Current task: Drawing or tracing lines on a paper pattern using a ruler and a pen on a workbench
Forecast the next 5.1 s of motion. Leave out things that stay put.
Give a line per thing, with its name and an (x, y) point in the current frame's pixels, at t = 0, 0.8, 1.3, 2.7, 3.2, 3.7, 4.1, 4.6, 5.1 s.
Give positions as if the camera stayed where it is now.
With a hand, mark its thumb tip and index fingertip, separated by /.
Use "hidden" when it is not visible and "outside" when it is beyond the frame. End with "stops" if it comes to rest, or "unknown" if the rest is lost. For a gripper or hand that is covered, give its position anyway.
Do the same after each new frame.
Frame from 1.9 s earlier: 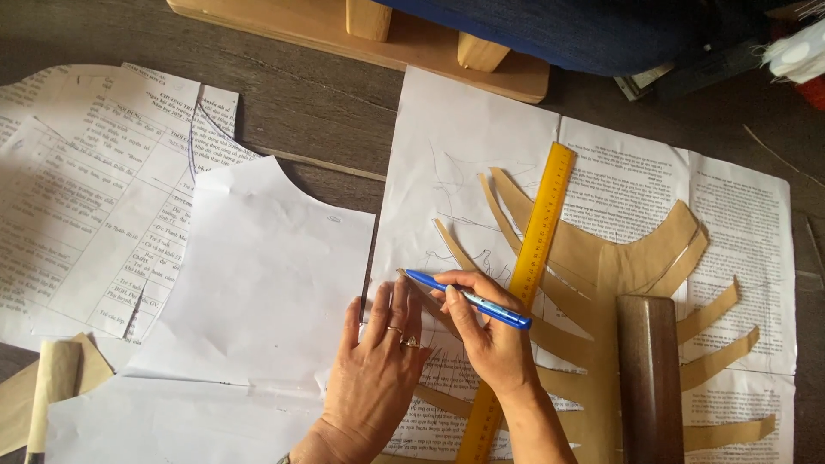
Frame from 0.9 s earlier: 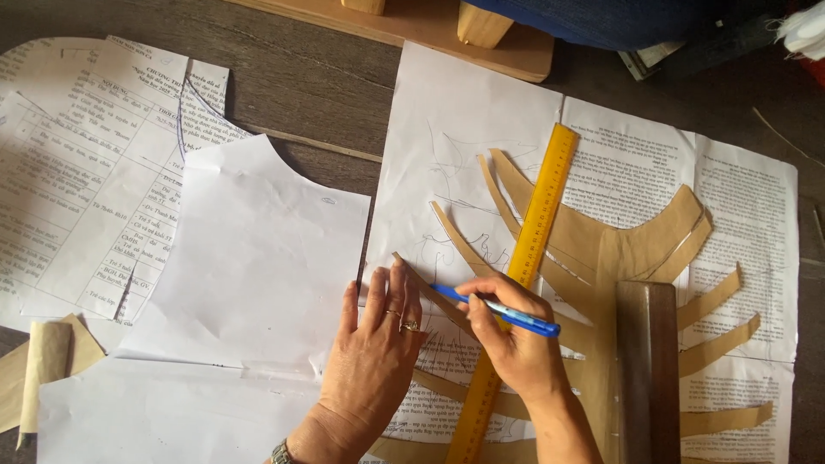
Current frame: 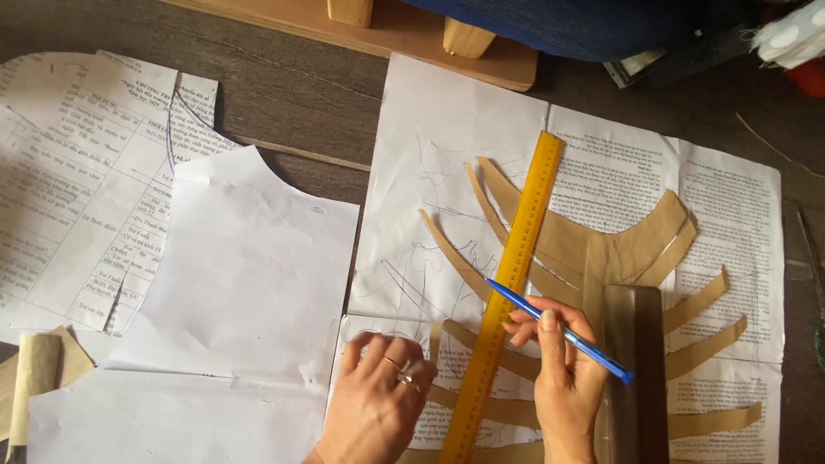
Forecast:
blue ballpoint pen: (559, 330) (565, 347) (577, 344) (637, 405) outside outside outside (801, 371) (814, 384)
left hand: (428, 364)/(432, 364) (428, 252)/(429, 249) (451, 198)/(451, 169) (479, 234)/(486, 188) unknown
right hand: (545, 317)/(529, 302) (552, 336)/(534, 310) (564, 334)/(547, 308) (630, 395)/(612, 366) outside outside (815, 423)/outside (817, 406)/(796, 357) outside/(816, 371)

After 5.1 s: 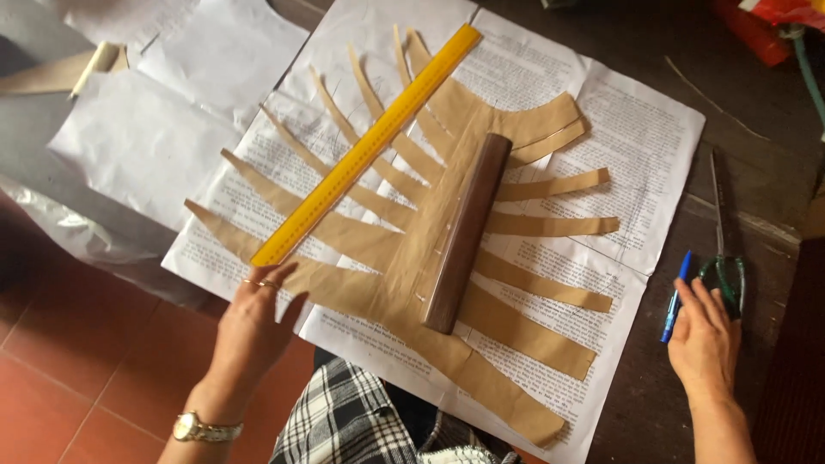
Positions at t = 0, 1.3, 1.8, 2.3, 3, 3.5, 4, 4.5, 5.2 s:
blue ballpoint pen: (675, 298) (638, 310) (625, 317) (606, 328) (648, 355) (683, 401) (622, 353) (614, 354) (534, 337)
yellow ruler: (367, 148) (367, 148) (367, 148) (367, 148) (371, 140) (372, 132) (460, 247) (457, 251) (441, 191)
long dark brown weight block: (468, 232) (441, 227) (138, 95) (133, 97) stops
left hand: (307, 296)/(296, 261) (451, 251)/(437, 175) (154, 137)/(127, 64) unknown
right hand: (685, 314)/(679, 283) (616, 311)/(598, 312) unknown

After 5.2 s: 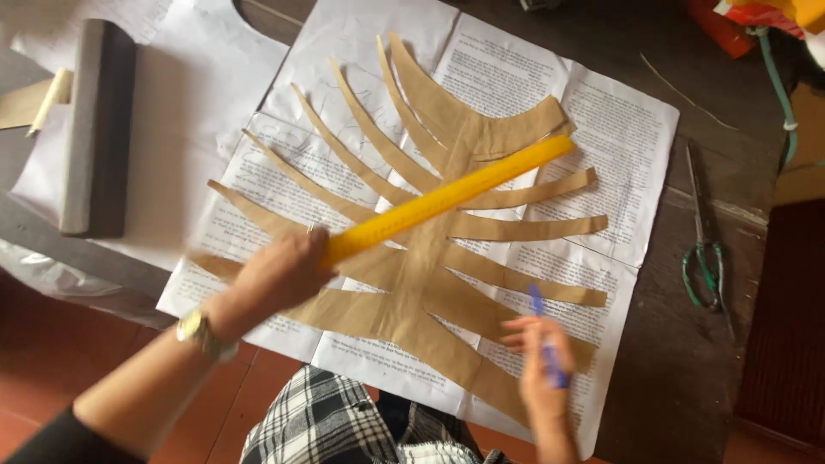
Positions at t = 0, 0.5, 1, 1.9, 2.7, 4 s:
blue ballpoint pen: (548, 336) (437, 338) (424, 328) (430, 318) (443, 318) (403, 319)
yellow ruler: (441, 200) (454, 232) (455, 185) (314, 167) (216, 268) (222, 98)
slashed brown paper pattern: (432, 229) (437, 221) (442, 219) (433, 222) (445, 210) (438, 209)
left hand: (338, 269)/(328, 249) (348, 310)/(342, 294) (370, 299)/(367, 283) (311, 300)/(295, 271) (221, 394)/(192, 414) (208, 225)/(180, 191)
right hand: (534, 328)/(520, 325) (398, 364)/(415, 329) (386, 366)/(408, 316) (413, 327)/(409, 313) (421, 326)/(428, 323) (389, 326)/(388, 309)

